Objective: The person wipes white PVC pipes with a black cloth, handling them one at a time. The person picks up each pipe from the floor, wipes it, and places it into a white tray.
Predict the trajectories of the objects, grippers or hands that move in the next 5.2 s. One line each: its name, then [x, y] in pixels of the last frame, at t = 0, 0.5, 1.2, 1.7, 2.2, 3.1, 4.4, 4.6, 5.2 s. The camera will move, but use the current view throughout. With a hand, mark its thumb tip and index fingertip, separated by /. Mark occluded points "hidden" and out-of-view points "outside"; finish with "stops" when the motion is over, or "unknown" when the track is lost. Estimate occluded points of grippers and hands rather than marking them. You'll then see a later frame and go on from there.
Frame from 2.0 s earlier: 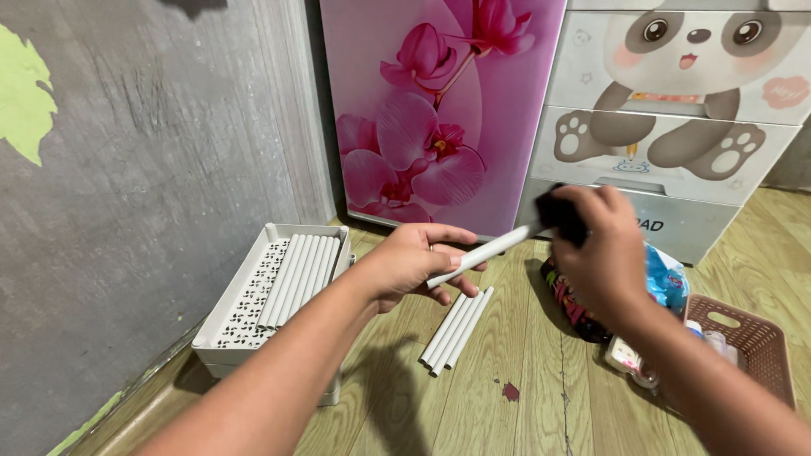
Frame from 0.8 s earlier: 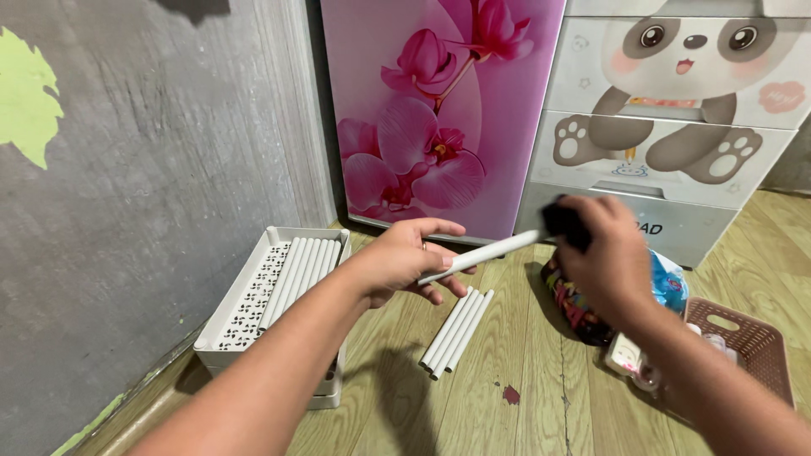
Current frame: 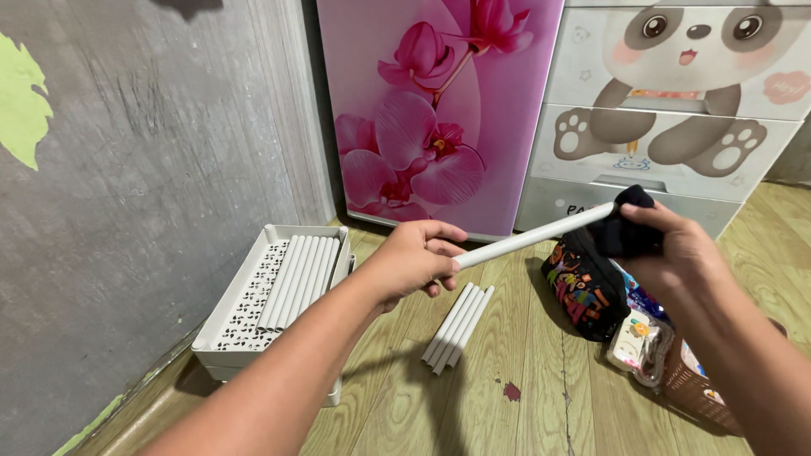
black cloth: [627, 225] [620, 225] [584, 227] [524, 237] [498, 246] [514, 291] [506, 318] [523, 321] [519, 336]
white PVC pipe: [523, 239] [526, 240] [504, 245] [491, 251] [517, 250] [275, 281] stops
left hand: [453, 267]/[459, 238] [460, 265]/[459, 261] [447, 258]/[451, 250] [458, 260]/[460, 252] [466, 261]/[466, 246] [257, 305]/[268, 299] [362, 292]/[368, 275] [401, 317]/[409, 303] [430, 377]/[444, 369]
right hand: [627, 207]/[627, 193] [611, 215]/[632, 195] [583, 239]/[577, 208] [533, 255]/[510, 221] [515, 261]/[488, 226] [511, 296]/[504, 266] [500, 318]/[496, 295] [519, 321]/[516, 301] [514, 334]/[510, 316]

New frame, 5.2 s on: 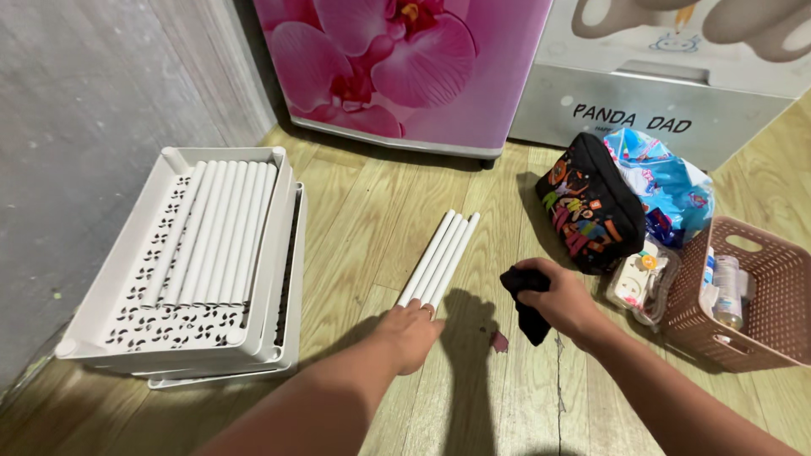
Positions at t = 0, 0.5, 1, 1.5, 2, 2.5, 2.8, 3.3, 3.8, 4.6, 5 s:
black cloth: [526, 299] [527, 299] [531, 301] [537, 291] [572, 237] [515, 202] [694, 131] [517, 144] [438, 164] [558, 164] [580, 160]
white PVC pipe: [454, 262] [454, 262] [472, 263] [464, 252] [530, 207] [578, 170] [548, 144] [550, 140] [556, 143] [550, 174] [572, 172]
left hand: [410, 344]/[428, 330] [429, 347]/[437, 332] [439, 334]/[449, 317] [449, 264]/[444, 262] [467, 216]/[472, 221] [485, 191]/[495, 191] [457, 145]/[477, 156] [410, 152]/[438, 162] [418, 182]/[441, 194] [431, 173]/[461, 176] [451, 166]/[476, 168]
right hand: [521, 296]/[517, 271] [521, 299]/[517, 276] [526, 300]/[522, 278] [531, 283]/[529, 265] [587, 231]/[590, 202] [508, 215]/[505, 139] [691, 162]/[689, 101] [518, 205]/[491, 115] [462, 228]/[441, 156] [566, 186]/[548, 139] [578, 190]/[594, 135]

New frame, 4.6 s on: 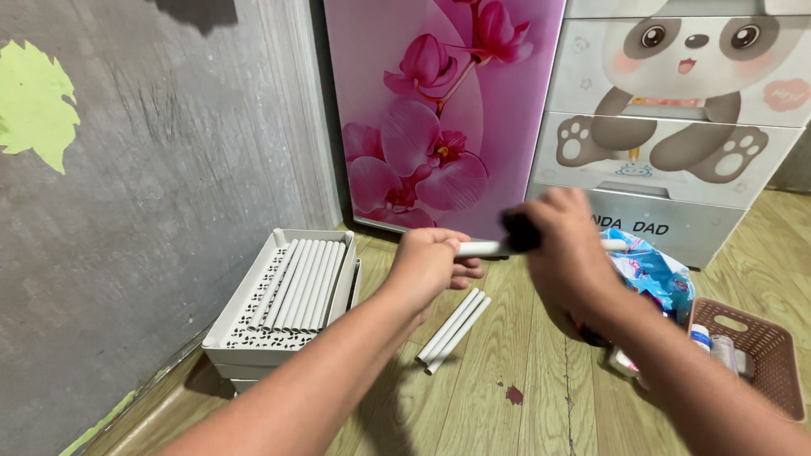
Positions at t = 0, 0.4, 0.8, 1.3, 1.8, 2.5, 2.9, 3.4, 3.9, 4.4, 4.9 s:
black cloth: [520, 231] [528, 228] [555, 235] [518, 232] [494, 244] [499, 245] [582, 240] [494, 266] [534, 243] [591, 231] [578, 240]
white PVC pipe: [532, 247] [546, 245] [519, 235] [544, 228] [555, 240] [559, 243] [524, 241] [549, 260] [543, 245] [532, 237] [535, 240]
left hand: [453, 239]/[470, 241] [464, 235]/[478, 237] [450, 233]/[463, 232] [466, 234]/[476, 230] [466, 229]/[480, 234] [456, 224]/[470, 246] [449, 229]/[458, 250] [468, 246]/[474, 268] [475, 237]/[475, 264] [471, 228]/[477, 252] [471, 227]/[474, 248]
right hand: [526, 243]/[512, 218] [532, 244]/[531, 215] [559, 251]/[558, 222] [517, 249]/[499, 203] [500, 274]/[484, 216] [515, 263]/[492, 222] [589, 258]/[579, 220] [503, 284]/[490, 244] [538, 270]/[533, 226] [585, 242]/[586, 206] [580, 256]/[572, 215]

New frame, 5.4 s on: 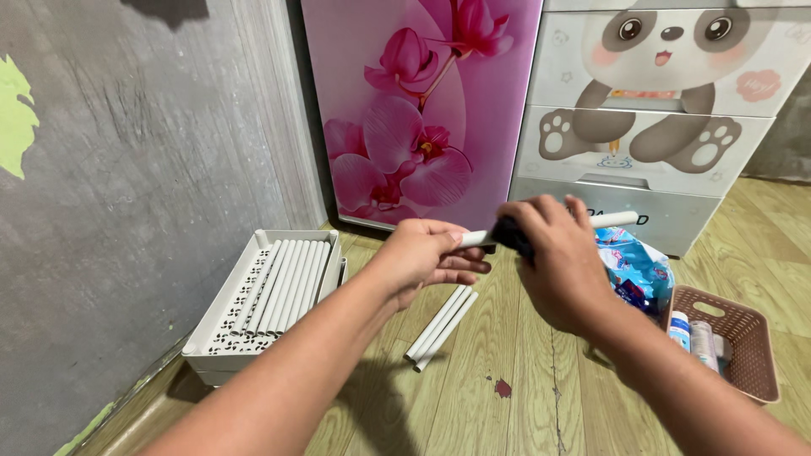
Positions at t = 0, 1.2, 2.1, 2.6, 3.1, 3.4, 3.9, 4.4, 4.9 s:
black cloth: [512, 237] [520, 233] [499, 240] [579, 230] [630, 199] [522, 214] [577, 203] [557, 222] [494, 233]
white PVC pipe: [539, 229] [533, 234] [537, 237] [504, 249] [507, 236] [507, 221] [487, 235] [493, 237] [508, 220]
left hand: [457, 232]/[473, 237] [458, 251]/[475, 238] [453, 242]/[471, 233] [448, 255]/[455, 241] [440, 253]/[451, 256] [454, 252]/[466, 255] [447, 245]/[462, 243] [444, 244]/[457, 242] [442, 237]/[458, 237]
right hand: [524, 252]/[504, 214] [535, 250]/[516, 214] [512, 254]/[491, 221] [574, 262]/[565, 228] [622, 208]/[645, 196] [530, 234]/[511, 206] [579, 214]/[570, 180] [560, 235]/[560, 208] [505, 257]/[493, 213]

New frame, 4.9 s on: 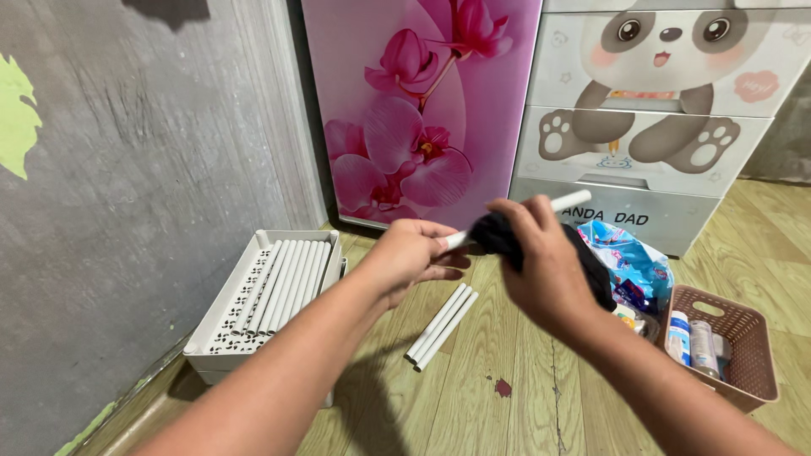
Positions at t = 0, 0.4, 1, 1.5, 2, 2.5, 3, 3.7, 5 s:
black cloth: [497, 236] [529, 214] [540, 209] [563, 216] [512, 230] [499, 241] [498, 244] [506, 247] [617, 222]
white PVC pipe: [511, 223] [502, 219] [493, 237] [507, 239] [515, 235] [516, 236] [528, 240] [527, 250] [535, 236]
left hand: [445, 240]/[461, 240] [446, 242]/[466, 234] [450, 251]/[470, 237] [448, 256]/[452, 215] [447, 259]/[446, 214] [447, 255]/[444, 212] [463, 259]/[458, 208] [450, 267]/[456, 212] [451, 275]/[466, 242]
right hand: [507, 260]/[496, 216] [528, 234]/[532, 196] [535, 227]/[539, 189] [558, 224]/[554, 191] [519, 245]/[501, 206] [505, 262]/[502, 233] [518, 261]/[482, 212] [512, 257]/[494, 224] [627, 194]/[612, 201]

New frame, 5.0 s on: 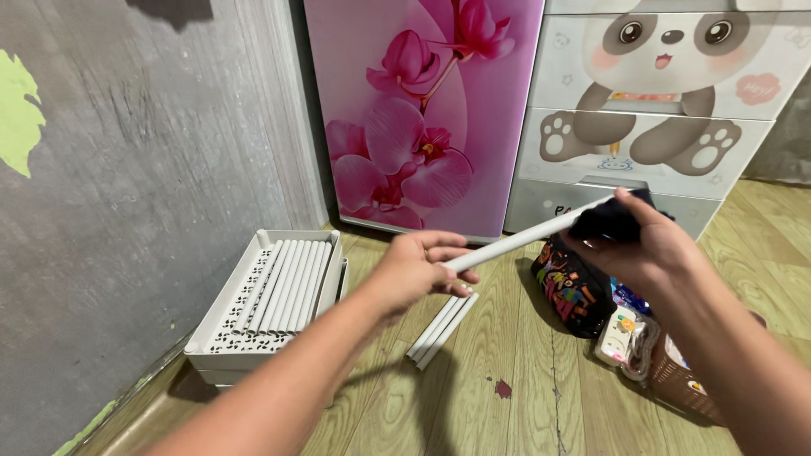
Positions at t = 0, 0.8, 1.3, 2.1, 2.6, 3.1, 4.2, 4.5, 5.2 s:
black cloth: [613, 220] [506, 229] [504, 227] [495, 252] [499, 256] [476, 231] [506, 233] [492, 217] [505, 252]
white PVC pipe: [532, 234] [475, 219] [399, 221] [395, 230] [402, 232] [444, 202] [379, 201] [380, 197] [382, 193]
left hand: [449, 273]/[463, 241] [486, 184]/[480, 180] [439, 219]/[451, 209] [439, 230]/[446, 228] [448, 232]/[457, 225] [445, 181]/[447, 184] [418, 182]/[425, 191] [416, 182]/[422, 191] [434, 199]/[433, 201]
right hand: [623, 192]/[608, 199] [487, 246]/[503, 219] [484, 216]/[492, 194] [482, 227]/[487, 212] [491, 231]/[483, 227] [470, 243]/[467, 193] [502, 212]/[493, 194] [479, 222]/[482, 201] [492, 229]/[498, 221]

